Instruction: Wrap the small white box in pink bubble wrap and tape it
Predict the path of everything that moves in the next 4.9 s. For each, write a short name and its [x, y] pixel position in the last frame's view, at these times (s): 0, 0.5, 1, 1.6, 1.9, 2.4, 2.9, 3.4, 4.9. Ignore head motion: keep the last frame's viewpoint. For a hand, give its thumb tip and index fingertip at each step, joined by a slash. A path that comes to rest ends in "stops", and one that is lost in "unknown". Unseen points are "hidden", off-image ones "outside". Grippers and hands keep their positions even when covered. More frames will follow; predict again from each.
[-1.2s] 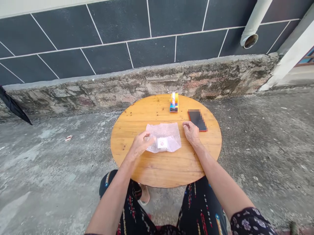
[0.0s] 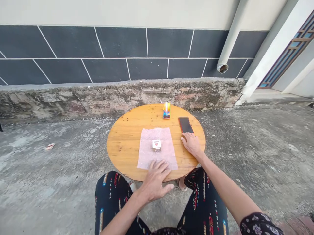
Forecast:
small white box: [156, 145] [156, 145] [156, 145] [156, 145] [156, 145] [156, 145] [156, 145] [156, 145] [170, 139]
left hand: [174, 188]/[174, 172] [171, 186]/[172, 170] [170, 183]/[171, 172] [170, 179]/[169, 168] stops
right hand: [183, 138]/[182, 135] [185, 139]/[183, 136] [185, 140]/[183, 138] [180, 144]/[180, 137] [176, 149]/[176, 141] [213, 146]/[215, 139] [205, 164]/[204, 154] [183, 176]/[180, 164] [169, 143]/[170, 132]

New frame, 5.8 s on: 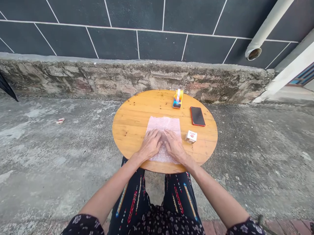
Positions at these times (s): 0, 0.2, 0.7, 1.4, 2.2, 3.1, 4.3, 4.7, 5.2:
right hand: [167, 142]/[162, 131] [166, 138]/[161, 128] [166, 137]/[164, 131] [166, 137]/[166, 129] [169, 136]/[168, 129] [172, 137]/[169, 130] [164, 131]/[166, 124] unknown

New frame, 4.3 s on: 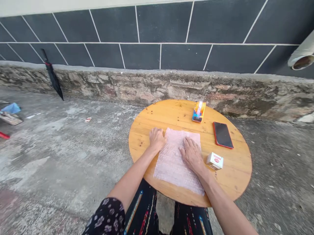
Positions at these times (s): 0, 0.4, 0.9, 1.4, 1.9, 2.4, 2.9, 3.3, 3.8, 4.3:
left hand: [166, 135]/[163, 133] [170, 134]/[170, 134] [169, 132]/[170, 129] [172, 137]/[175, 137] [172, 137]/[175, 137] [176, 141]/[175, 137] [175, 140]/[175, 136] [174, 139]/[175, 137] [174, 139]/[175, 137] [173, 137]/[174, 136]

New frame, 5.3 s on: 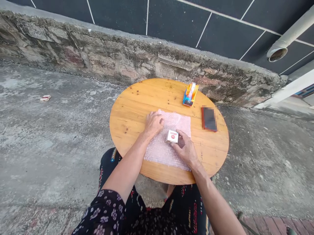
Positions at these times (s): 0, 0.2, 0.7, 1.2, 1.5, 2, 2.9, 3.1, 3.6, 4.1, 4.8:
left hand: [162, 121]/[164, 121] [162, 122]/[164, 121] [162, 121]/[164, 121] [162, 121]/[164, 121] [162, 122]/[164, 121] [162, 122]/[164, 121] [162, 122]/[164, 121] [162, 121]/[164, 121] [162, 121]/[164, 121] [160, 119]/[163, 118] [156, 165]/[163, 162]
right hand: [173, 144]/[176, 130] [174, 144]/[176, 130] [174, 143]/[176, 130] [174, 143]/[177, 129] [175, 143]/[177, 130] [174, 143]/[177, 130] [174, 142]/[177, 130] [174, 142]/[177, 130] [174, 142]/[177, 130] [182, 144]/[185, 132] [188, 174]/[183, 170]

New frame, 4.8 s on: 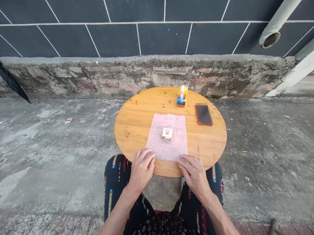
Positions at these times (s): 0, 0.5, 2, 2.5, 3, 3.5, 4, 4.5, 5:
small white box: [167, 134] [167, 134] [167, 134] [169, 141] [169, 144] [170, 144] [170, 145] [169, 144] [167, 145]
pink bubble wrap sheet: [167, 137] [167, 137] [169, 139] [169, 144] [169, 142] [170, 136] stops
left hand: [153, 159]/[159, 156] [158, 160]/[162, 156] [164, 159]/[168, 160] [161, 164]/[165, 163] [163, 159]/[166, 160] [168, 142]/[169, 143] [167, 141]/[169, 144] [167, 140]/[170, 137] [165, 139]/[167, 137]
right hand: [183, 165]/[178, 162] [171, 140]/[169, 126] [177, 160]/[177, 161] [173, 146]/[168, 135] [171, 149]/[167, 138] [180, 149]/[178, 135] [180, 143]/[178, 138] [181, 146]/[175, 141] [169, 150]/[165, 145]

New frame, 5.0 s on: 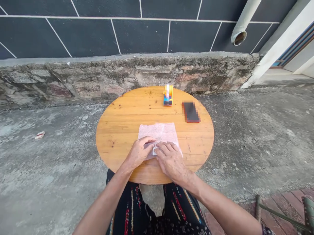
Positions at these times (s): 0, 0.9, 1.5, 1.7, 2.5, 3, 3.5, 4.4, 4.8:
left hand: [154, 145]/[156, 141] [141, 153]/[139, 152] [150, 151]/[148, 151] [150, 150]/[149, 149] [153, 151]/[153, 153] [153, 149]/[153, 149] [155, 149]/[154, 151] [161, 157]/[161, 155] [161, 158]/[162, 157]
right hand: [159, 156]/[154, 151] [159, 154]/[157, 152] [159, 154]/[157, 153] [159, 155]/[157, 153] [158, 155]/[157, 154] [159, 155]/[157, 153] [159, 155]/[157, 154] [169, 148]/[161, 146] [185, 144]/[183, 142]

